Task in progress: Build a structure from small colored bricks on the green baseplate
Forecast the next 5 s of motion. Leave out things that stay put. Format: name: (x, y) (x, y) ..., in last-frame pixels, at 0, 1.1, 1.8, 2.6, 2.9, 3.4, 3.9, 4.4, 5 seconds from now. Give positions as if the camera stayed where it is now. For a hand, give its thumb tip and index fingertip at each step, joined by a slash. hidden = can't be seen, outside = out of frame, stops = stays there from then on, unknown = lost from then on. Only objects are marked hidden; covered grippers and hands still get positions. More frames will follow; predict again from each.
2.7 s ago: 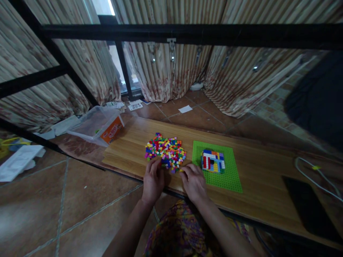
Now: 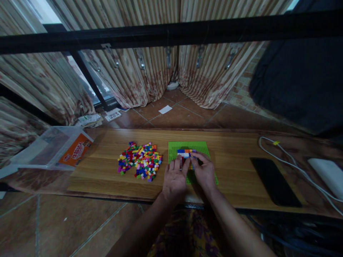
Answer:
left hand: (184, 173)/(189, 159) (162, 186)/(163, 168) (125, 179)/(123, 168) (127, 179)/(128, 169) (127, 179)/(129, 170) (127, 179)/(129, 170) (132, 185)/(133, 176) (152, 192)/(152, 196) (151, 196)/(151, 202)
right hand: (192, 157)/(190, 154) (208, 161)/(205, 158) (166, 183)/(161, 180) (158, 173)/(153, 174) (153, 177)/(150, 176) (155, 179)/(153, 178) (154, 180)/(152, 179) (153, 195)/(152, 194) (150, 201)/(152, 200)

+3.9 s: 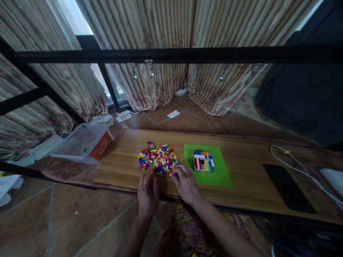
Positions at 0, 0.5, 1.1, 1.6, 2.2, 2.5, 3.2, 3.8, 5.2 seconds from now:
left hand: (155, 179)/(154, 171) (176, 185)/(174, 190) (175, 189)/(173, 195) (154, 174)/(155, 177) (151, 163)/(152, 158) (156, 155)/(162, 148) (160, 162)/(163, 154) (168, 167)/(167, 161) (173, 169)/(173, 170)
right hand: (173, 176)/(171, 175) (176, 188)/(174, 188) (174, 193)/(174, 193) (172, 176)/(170, 178) (172, 174)/(170, 176) (175, 180)/(171, 181) (178, 173)/(175, 173) (169, 170)/(168, 163) (173, 172)/(170, 169)

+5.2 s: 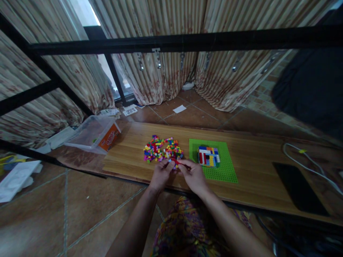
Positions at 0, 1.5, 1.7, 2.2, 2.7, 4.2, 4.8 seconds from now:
long yellow brick: hidden hidden (173, 157) (176, 163) (177, 159) (183, 169) (184, 170)
left hand: (177, 162)/(177, 163) (171, 157)/(172, 155) (176, 159)/(176, 156) (181, 165)/(178, 165) (179, 160)/(176, 160) (173, 164)/(172, 165) (165, 142)/(166, 142)
right hand: (178, 165)/(174, 162) (180, 155)/(176, 154) (176, 159)/(173, 158) (178, 164)/(176, 160) (178, 158)/(175, 156) (182, 165)/(181, 164) (184, 167)/(183, 166)

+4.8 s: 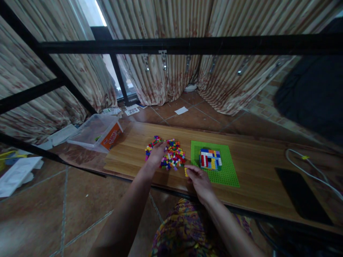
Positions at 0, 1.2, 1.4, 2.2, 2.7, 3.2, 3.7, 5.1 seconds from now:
long yellow brick: (186, 172) (186, 174) (186, 174) (189, 181) (201, 195) (192, 200) (185, 205) (192, 216)
small orange brick: hidden hidden hidden (186, 180) (191, 183) (186, 194) (176, 203) hidden
left hand: (168, 143)/(168, 143) (155, 155)/(157, 156) (156, 154)/(156, 154) (189, 179)/(187, 179) (192, 185)/(188, 184) (188, 195)/(183, 194) unknown
right hand: (185, 168)/(184, 167) (186, 171)/(185, 169) (187, 171)/(185, 167) (191, 176)/(188, 181) (195, 183)/(191, 185) (189, 193)/(187, 197) (178, 206)/(171, 203) (191, 219)/(187, 209)

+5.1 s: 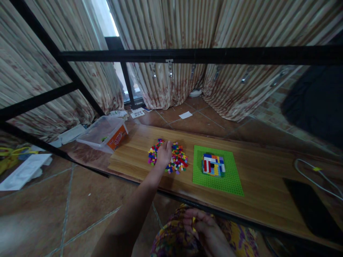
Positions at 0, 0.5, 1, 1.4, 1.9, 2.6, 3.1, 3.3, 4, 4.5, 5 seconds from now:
left hand: (169, 142)/(173, 146) (152, 150)/(159, 146) (155, 154)/(161, 153) (163, 149)/(164, 151) (171, 160)/(171, 162) (195, 216)/(195, 218) (170, 167)/(173, 166) (165, 153)/(169, 152) (156, 153)/(160, 149) (158, 154)/(161, 151) (157, 154)/(161, 153)
right hand: (192, 226)/(188, 215) (187, 219)/(184, 215) (185, 220)/(183, 216) (186, 221)/(184, 216) (191, 213)/(188, 212) (197, 216)/(195, 224) (181, 176)/(179, 178) (177, 163)/(174, 163) (182, 167)/(180, 167) (184, 169)/(182, 168) (186, 171)/(184, 170)

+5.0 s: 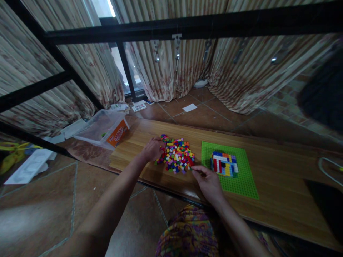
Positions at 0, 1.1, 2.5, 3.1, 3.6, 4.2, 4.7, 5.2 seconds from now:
long yellow brick: hidden hidden hidden (207, 190) (202, 189) (207, 190) (225, 189) (245, 181)
left hand: (161, 151)/(165, 150) (164, 159)/(165, 152) (173, 149)/(174, 149) (167, 152)/(167, 149) (160, 149)/(155, 142) (174, 162)/(166, 148) (182, 169)/(170, 147) (176, 163)/(169, 149)
right hand: (193, 170)/(191, 169) (196, 168)/(192, 166) (194, 173)/(192, 168) (201, 192)/(199, 181) (202, 192)/(197, 180) (208, 195)/(202, 181) (227, 192)/(222, 190) (251, 186)/(243, 181)

